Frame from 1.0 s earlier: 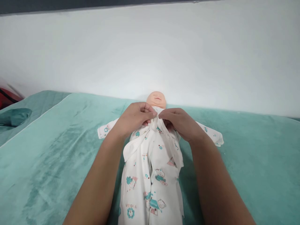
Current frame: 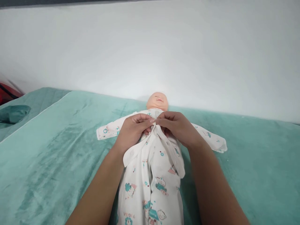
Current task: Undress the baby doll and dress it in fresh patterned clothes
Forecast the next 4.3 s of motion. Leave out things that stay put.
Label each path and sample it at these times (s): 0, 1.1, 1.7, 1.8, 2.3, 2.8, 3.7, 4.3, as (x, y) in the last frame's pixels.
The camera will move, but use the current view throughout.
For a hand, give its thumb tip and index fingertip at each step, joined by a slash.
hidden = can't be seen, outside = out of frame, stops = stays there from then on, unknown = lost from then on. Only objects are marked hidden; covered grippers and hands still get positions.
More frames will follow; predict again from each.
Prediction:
white patterned baby shirt: (156, 134) (155, 136) (155, 135) (155, 135) (155, 135) (151, 141) stops
left hand: (156, 121)/(154, 123) (158, 125)/(154, 125) (152, 130)/(153, 122) (152, 129)/(152, 121) (153, 125)/(151, 122) (148, 147)/(147, 145) stops
right hand: (156, 121)/(160, 128) (157, 130)/(158, 125) (156, 130)/(160, 125) (156, 129)/(159, 125) (156, 126)/(156, 125) (153, 144)/(163, 146) (154, 144)/(170, 154) (156, 143)/(162, 150)

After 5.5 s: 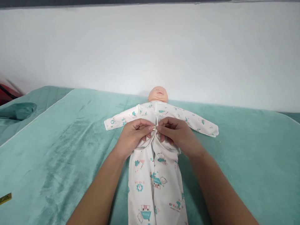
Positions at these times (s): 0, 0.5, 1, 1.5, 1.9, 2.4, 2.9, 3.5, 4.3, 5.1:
left hand: (155, 127)/(154, 128) (155, 128)/(155, 128) (156, 128)/(153, 129) (152, 130)/(151, 123) (150, 132)/(152, 123) (151, 132)/(149, 122) (152, 129)/(150, 124) (147, 130)/(155, 128) (144, 154)/(143, 149) (139, 156)/(136, 157)
right hand: (157, 126)/(159, 131) (158, 129)/(158, 130) (158, 132)/(158, 128) (155, 132)/(157, 130) (157, 133)/(157, 129) (156, 129)/(157, 126) (157, 130)/(158, 127) (160, 125)/(160, 125) (167, 148)/(175, 152) (158, 157)/(170, 161)

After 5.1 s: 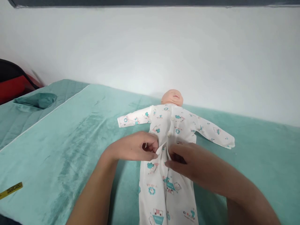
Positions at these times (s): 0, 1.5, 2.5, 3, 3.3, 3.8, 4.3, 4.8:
white patterned baby shirt: (171, 128) (170, 131) (170, 136) (169, 132) (169, 131) (170, 131) (171, 135) (173, 142)
right hand: (173, 162)/(186, 167) (191, 172)/(191, 165) (193, 176)/(190, 173) (229, 159)/(233, 153) (221, 143)/(225, 139) (227, 141)/(228, 136) (226, 147)/(225, 140) (184, 174)/(189, 167)

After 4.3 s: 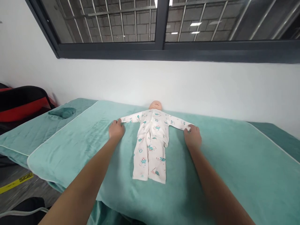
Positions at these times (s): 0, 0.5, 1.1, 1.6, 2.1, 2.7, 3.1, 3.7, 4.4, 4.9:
left hand: (121, 126)/(120, 121) (137, 141)/(140, 133) (142, 144)/(149, 136) (142, 145)/(152, 138) (143, 145)/(150, 137) (143, 146)/(152, 138) (141, 144)/(145, 139) (131, 140)/(136, 134) (131, 139)/(135, 134) (129, 138)/(135, 133)
right hand: (186, 130)/(187, 127) (158, 141)/(163, 140) (158, 140)/(159, 137) (157, 135)/(157, 137) (158, 138)/(154, 137) (156, 138)/(155, 140) (159, 140)/(160, 144) (146, 182)/(144, 176) (138, 186)/(132, 187) (156, 188)/(154, 187)

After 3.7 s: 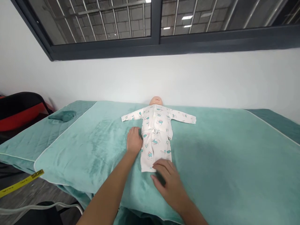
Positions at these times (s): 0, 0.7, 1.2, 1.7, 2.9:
left hand: (136, 136)/(140, 130) (135, 135)/(139, 130) (134, 135)/(138, 130) (134, 135)/(139, 129) (147, 129)/(147, 120)
right hand: (156, 173)/(153, 168) (149, 177)/(143, 179) (166, 178)/(164, 177) (178, 156)/(179, 162) (167, 120)/(167, 115)

